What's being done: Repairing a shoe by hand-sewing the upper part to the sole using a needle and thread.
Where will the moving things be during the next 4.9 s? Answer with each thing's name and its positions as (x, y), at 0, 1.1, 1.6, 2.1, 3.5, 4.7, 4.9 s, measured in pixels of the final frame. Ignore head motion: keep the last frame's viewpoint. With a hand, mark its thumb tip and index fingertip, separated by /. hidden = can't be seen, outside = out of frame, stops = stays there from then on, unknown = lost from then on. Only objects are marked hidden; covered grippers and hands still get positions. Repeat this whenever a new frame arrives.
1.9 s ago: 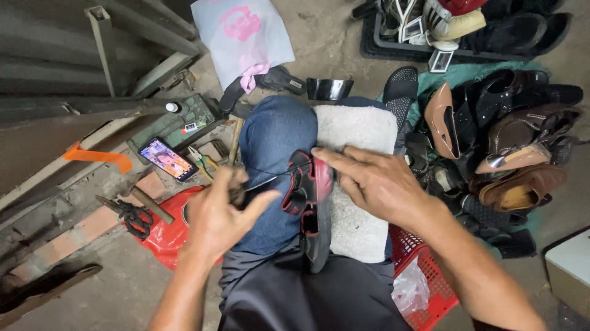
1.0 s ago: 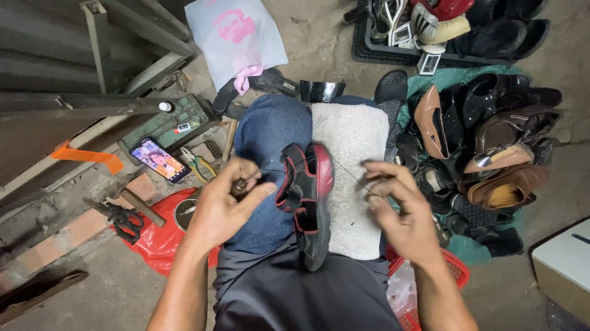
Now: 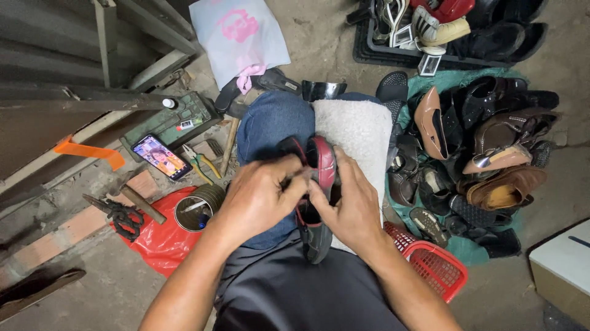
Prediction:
black and red sandal: (316, 198) (317, 196) (316, 199) (316, 195) (320, 202) (416, 205) (424, 198)
sewing awl: (297, 177) (174, 227) (299, 176) (293, 170) (314, 199) (361, 237) (312, 225)
black sewing thread: hidden (254, 201) hidden hidden (357, 201) (256, 182) (256, 182)
left hand: (304, 174)/(297, 188) (204, 227)/(205, 228) (310, 175)/(291, 138) (289, 168)/(284, 153) (299, 192)/(322, 169) (381, 238)/(379, 205) (335, 225)/(343, 216)
right hand: (312, 181)/(335, 148) (312, 184)/(342, 151) (314, 190)/(341, 163) (312, 186)/(339, 159) (370, 236)/(363, 232) (385, 215)/(385, 198) (410, 206)/(400, 218)

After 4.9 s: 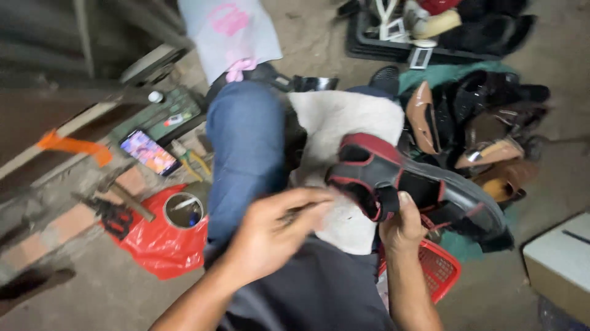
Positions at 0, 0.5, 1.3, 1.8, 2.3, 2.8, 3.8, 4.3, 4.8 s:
black and red sandal: (417, 188) (409, 180) (412, 183) (388, 194) (358, 174) (364, 162) (324, 196) (311, 201) (311, 206)
sewing awl: (300, 211) (320, 142) (352, 153) (342, 144) (333, 139) (340, 135) (313, 152) (302, 150) (303, 155)
black sewing thread: (246, 172) (246, 172) (246, 172) (246, 172) (246, 172) (246, 172) (246, 172) (332, 155) (334, 161)
left hand: (323, 212)/(332, 202) (304, 179)/(309, 145) (333, 183)/(350, 154) (320, 157)/(338, 144) (314, 146)/(331, 137) (334, 137)/(348, 126) (311, 152)/(315, 150) (303, 146)/(291, 160) (302, 154)/(298, 165)
right hand: (402, 196)/(392, 209) (403, 198)/(387, 200) (401, 195)/(383, 200) (370, 203)/(379, 169) (388, 200)/(385, 168) (373, 175)/(396, 159) (395, 182)/(398, 188) (333, 161)/(331, 157) (337, 170)/(333, 165)

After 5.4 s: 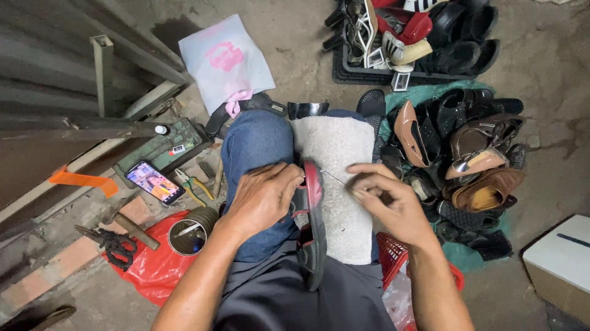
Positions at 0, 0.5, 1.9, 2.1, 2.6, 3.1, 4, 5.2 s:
black and red sandal: (312, 223) (315, 220) (309, 213) (306, 213) (314, 216) (309, 215) (315, 217) (339, 216)
sewing awl: (301, 178) (304, 178) (254, 192) (241, 200) (289, 188) (252, 193) (303, 178) (328, 172)
black sewing thread: (336, 177) (329, 171) (278, 181) (272, 185) (301, 182) (337, 179) hidden hidden
left hand: (298, 176)/(294, 187) (302, 175)/(294, 191) (278, 204)/(246, 206) (260, 208)/(227, 209) (310, 212)/(279, 183) (273, 196)/(270, 193) (299, 175)/(305, 176) (312, 169)/(319, 174)
right hand: (356, 192)/(351, 192) (336, 177)/(326, 169) (341, 180)/(303, 164) (337, 181)/(301, 163) (342, 207)/(338, 209) (387, 216)/(383, 221) (320, 210)/(312, 198) (346, 209)/(336, 190)

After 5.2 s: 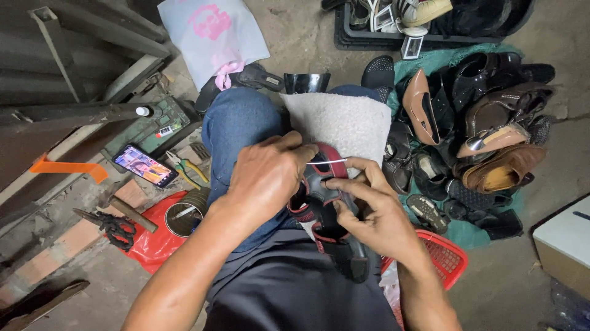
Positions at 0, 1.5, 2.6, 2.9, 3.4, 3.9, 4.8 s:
black and red sandal: (330, 211) (339, 217) (293, 211) (295, 209) (294, 214) (301, 212) (303, 220)
sewing awl: (318, 163) (322, 171) (258, 182) (279, 182) (284, 195) (288, 189) (293, 192)
black sewing thread: hidden hidden hidden hidden (318, 187) (223, 173) (312, 186)
left hand: (300, 159)/(309, 164) (312, 162)/(308, 169) (254, 180)/(250, 152) (271, 177)/(273, 174) (281, 184)/(293, 175) (281, 184)/(294, 167) (282, 195)/(297, 172)
right hand: (339, 204)/(327, 183) (342, 203)/(333, 184) (321, 186)/(321, 168) (319, 179)/(318, 173) (323, 189)/(323, 191) (387, 217)/(380, 216) (369, 206)/(362, 230)

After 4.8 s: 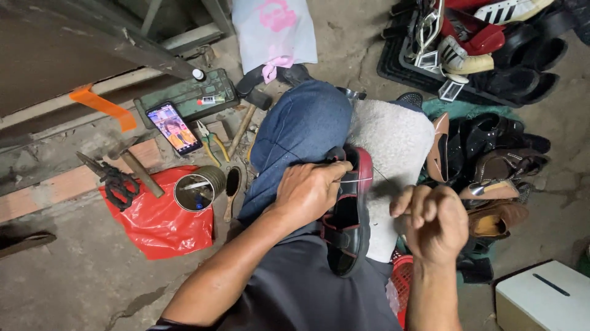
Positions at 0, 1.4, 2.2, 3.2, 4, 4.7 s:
black and red sandal: (348, 210) (399, 202) (426, 208) (422, 215) (396, 220) (401, 208)
sewing awl: (343, 182) (349, 173) (367, 183) (385, 179) (378, 174) (384, 169)
black sewing thread: (380, 177) (282, 152) stops
left hand: (332, 182)/(351, 165) (360, 172)/(368, 167) (363, 200)/(375, 178) (363, 198)/(386, 180) (356, 177)/(379, 168) (378, 171)/(390, 165)
right hand: (444, 201)/(426, 223) (360, 234)/(435, 183) (435, 223)/(432, 204) (424, 232)/(448, 209) (398, 242)/(413, 225) (405, 242)/(419, 226)

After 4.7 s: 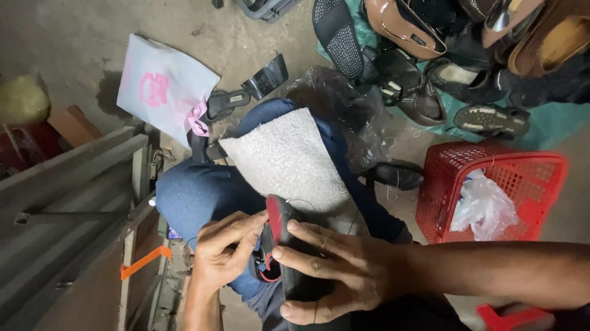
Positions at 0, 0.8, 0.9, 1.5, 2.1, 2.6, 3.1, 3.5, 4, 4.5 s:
black and red sandal: (290, 267) (261, 306) (259, 308) (251, 301) (251, 296) (267, 276) (258, 274) (268, 271) (272, 268) (261, 273)
sewing awl: (263, 223) (231, 256) (228, 256) hidden hidden (241, 234) (235, 235) (222, 261) (222, 250) (222, 252)
black sewing thread: (302, 204) (266, 226) (262, 228) (266, 240) hidden hidden hidden hidden (226, 227) (280, 222)
left hand: (260, 228)/(265, 214) (226, 257)/(235, 255) (224, 260)/(232, 263) (222, 254)/(233, 255) (224, 246)/(235, 248) (259, 245)/(235, 239) (251, 253)/(227, 234) (236, 269)/(220, 267) (230, 254)/(220, 260) (223, 259)/(224, 272)
right hand: (303, 313)/(287, 309) (278, 231)/(266, 223) (264, 235)/(257, 230) (280, 261)/(280, 258) (267, 236)/(250, 224) (342, 196)/(264, 206) (311, 200)/(259, 205) (299, 218)/(254, 208) (323, 225)/(287, 223) (321, 264)/(317, 275)

